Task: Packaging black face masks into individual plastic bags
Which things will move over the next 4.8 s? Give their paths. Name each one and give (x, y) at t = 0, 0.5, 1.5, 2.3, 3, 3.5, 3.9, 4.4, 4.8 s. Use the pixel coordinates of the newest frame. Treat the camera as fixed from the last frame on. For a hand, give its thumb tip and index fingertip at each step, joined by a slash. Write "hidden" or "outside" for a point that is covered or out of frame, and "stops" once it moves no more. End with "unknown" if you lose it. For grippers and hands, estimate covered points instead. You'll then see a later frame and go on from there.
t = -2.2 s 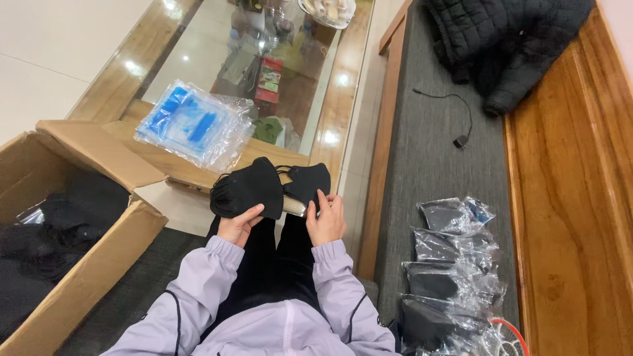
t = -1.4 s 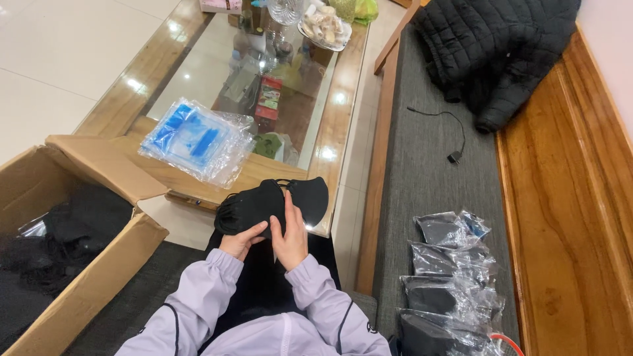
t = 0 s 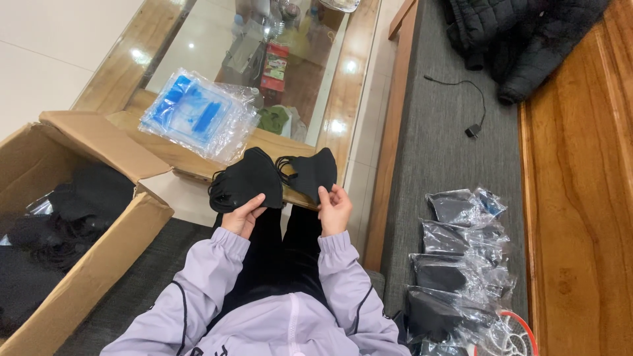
stack of black face masks: (247, 182) (248, 182) (261, 188) (252, 192) (251, 186) (248, 182) (249, 183) stops
black face mask: hidden hidden hidden (260, 190) (271, 186) (315, 172) stops
left hand: (263, 198)/(256, 191) (265, 198)/(256, 187) (277, 203)/(265, 186) (280, 205)/(268, 189) (274, 204)/(264, 190) (264, 196)/(256, 184) (268, 196)/(258, 185) stops
right hand: (322, 188)/(326, 186) (315, 191)/(327, 175) (291, 184)/(298, 164) (279, 192)/(280, 186) (299, 192)/(299, 185) (326, 188)/(327, 189) (326, 189)/(332, 188) (321, 193)/(330, 178) (320, 191)/(326, 180)

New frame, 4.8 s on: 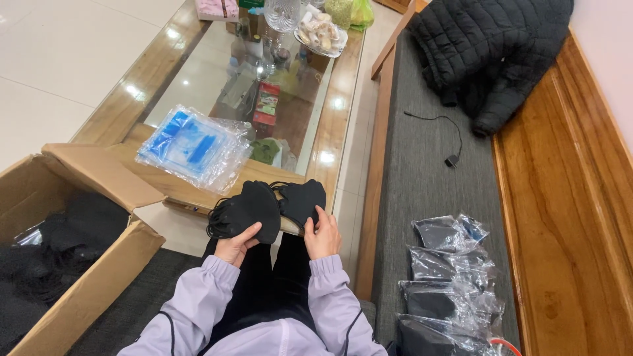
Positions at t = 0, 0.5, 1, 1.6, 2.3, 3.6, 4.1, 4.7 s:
stack of black face masks: (245, 213) (256, 224) (254, 224) (244, 216) (244, 214) (246, 211) (250, 214) (256, 216)
black face mask: hidden hidden hidden (257, 211) (259, 208) (304, 199) (305, 199) (309, 197)
left hand: (261, 225)/(253, 213) (278, 235)/(264, 224) (278, 239)/(263, 227) (262, 226)/(252, 216) (265, 232)/(257, 218) (262, 229)/(254, 217) (266, 233)/(253, 214) (273, 238)/(259, 217)
right hand: (309, 219)/(315, 208) (274, 216)/(284, 188) (276, 213)/(275, 204) (271, 224)/(271, 221) (281, 222)/(279, 218) (307, 217)/(318, 209) (310, 214)/(318, 208) (274, 224)/(289, 201)

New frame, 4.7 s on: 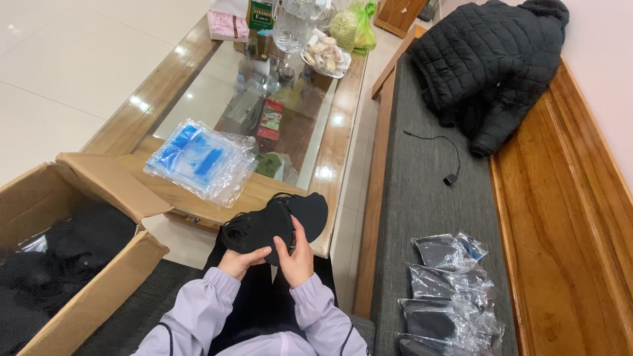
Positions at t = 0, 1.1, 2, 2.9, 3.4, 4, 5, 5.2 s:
stack of black face masks: (257, 229) (254, 233) (240, 223) (242, 223) (250, 228) (270, 236) (249, 230) (250, 234)
black face mask: hidden (261, 231) (292, 212) (305, 212) (304, 211) (311, 200) stops
left hand: (273, 252)/(259, 231) (273, 252)/(260, 233) (255, 239)/(249, 232) (256, 238)/(250, 232) (261, 241)/(262, 240) (278, 251)/(273, 239) (266, 241)/(260, 232) (268, 246)/(262, 237)
right hand: (276, 238)/(290, 215) (280, 237)/(283, 230) (303, 231)/(304, 228) (311, 228)/(327, 219) (307, 231)/(316, 219) (293, 231)/(304, 205) (278, 230)/(279, 230) (282, 228)/(284, 229)

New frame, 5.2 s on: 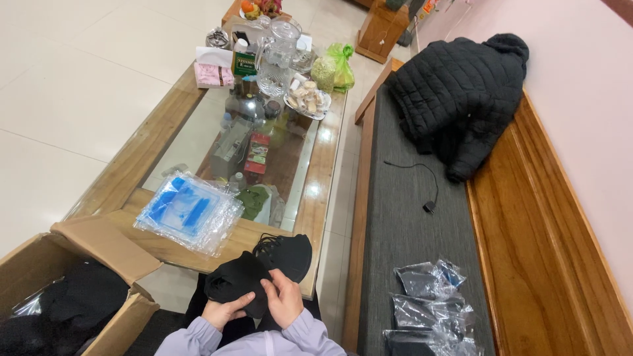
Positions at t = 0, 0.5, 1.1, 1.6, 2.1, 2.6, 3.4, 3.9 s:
stack of black face masks: (235, 284) (214, 275) (221, 274) (233, 276) (245, 279) (246, 287) (232, 277) (215, 269)
black face mask: (246, 278) (288, 256) (288, 253) (292, 248) (292, 248) (292, 248) (292, 248) hidden
black face mask: hidden hidden hidden hidden hidden hidden (245, 272) (286, 257)
left hand: (252, 295)/(247, 284) (229, 280)/(215, 276) (234, 280)/(221, 274) (245, 283)/(239, 272) (256, 293)/(255, 282) (258, 300)/(254, 287) (250, 290)/(245, 280) (230, 279)/(220, 276)
right hand: (264, 281)/(267, 281) (291, 267)/(297, 266) (295, 268)/(304, 255) (285, 261)/(297, 245) (264, 274)/(274, 246) (270, 267)/(268, 265) (264, 273)/(265, 272) (293, 268)/(299, 267)

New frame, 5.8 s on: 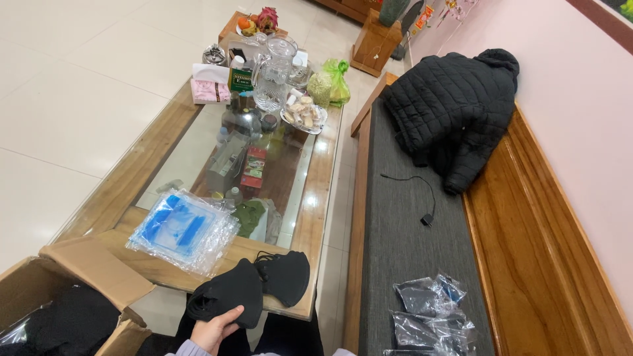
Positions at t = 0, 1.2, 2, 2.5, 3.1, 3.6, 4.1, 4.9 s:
stack of black face masks: (228, 296) (242, 304) (235, 298) (212, 289) (222, 292) (246, 300) (248, 305) (249, 310)
black face mask: hidden hidden (246, 287) (285, 270) (287, 273) (292, 266) stops
left hand: (242, 307)/(232, 295) (256, 315)/(251, 297) (252, 309)/(247, 295) (229, 296)/(223, 294) (236, 298)/(225, 292) (257, 315)/(252, 299) (256, 318)/(251, 302) (258, 319)/(255, 305)
right hand: (335, 352)/outside (266, 287)/(268, 281) (262, 298)/(261, 293) (290, 279)/(303, 290) (292, 285)/(306, 276) (263, 290)/(279, 260) (264, 294)/(270, 267) (271, 286)/(273, 282)

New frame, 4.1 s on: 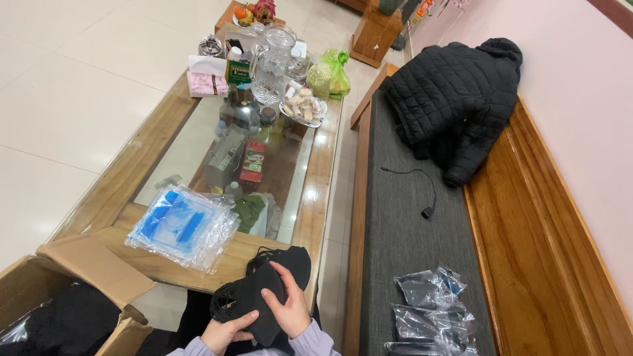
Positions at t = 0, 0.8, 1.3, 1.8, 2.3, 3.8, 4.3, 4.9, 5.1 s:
stack of black face masks: (248, 301) (249, 306) (248, 306) (246, 305) (244, 302) (216, 294) (222, 291) (235, 299) (247, 305)
black face mask: hidden hidden hidden (254, 300) (257, 291) (290, 266) (290, 260) stops
left hand: (257, 313)/(252, 298) (259, 314)/(255, 301) (258, 316)/(254, 301) (257, 314)/(252, 301) (257, 314)/(251, 298) (230, 298)/(217, 295) (232, 298)/(219, 291) (245, 306)/(235, 294) (254, 313)/(249, 297)
right hand: (265, 290)/(271, 263) (271, 283)/(273, 279) (269, 289)/(270, 277) (269, 289)/(269, 283) (275, 283)/(272, 285) (301, 271)/(306, 274) (273, 294)/(295, 259) (276, 284)/(290, 259) (264, 288)/(279, 258)

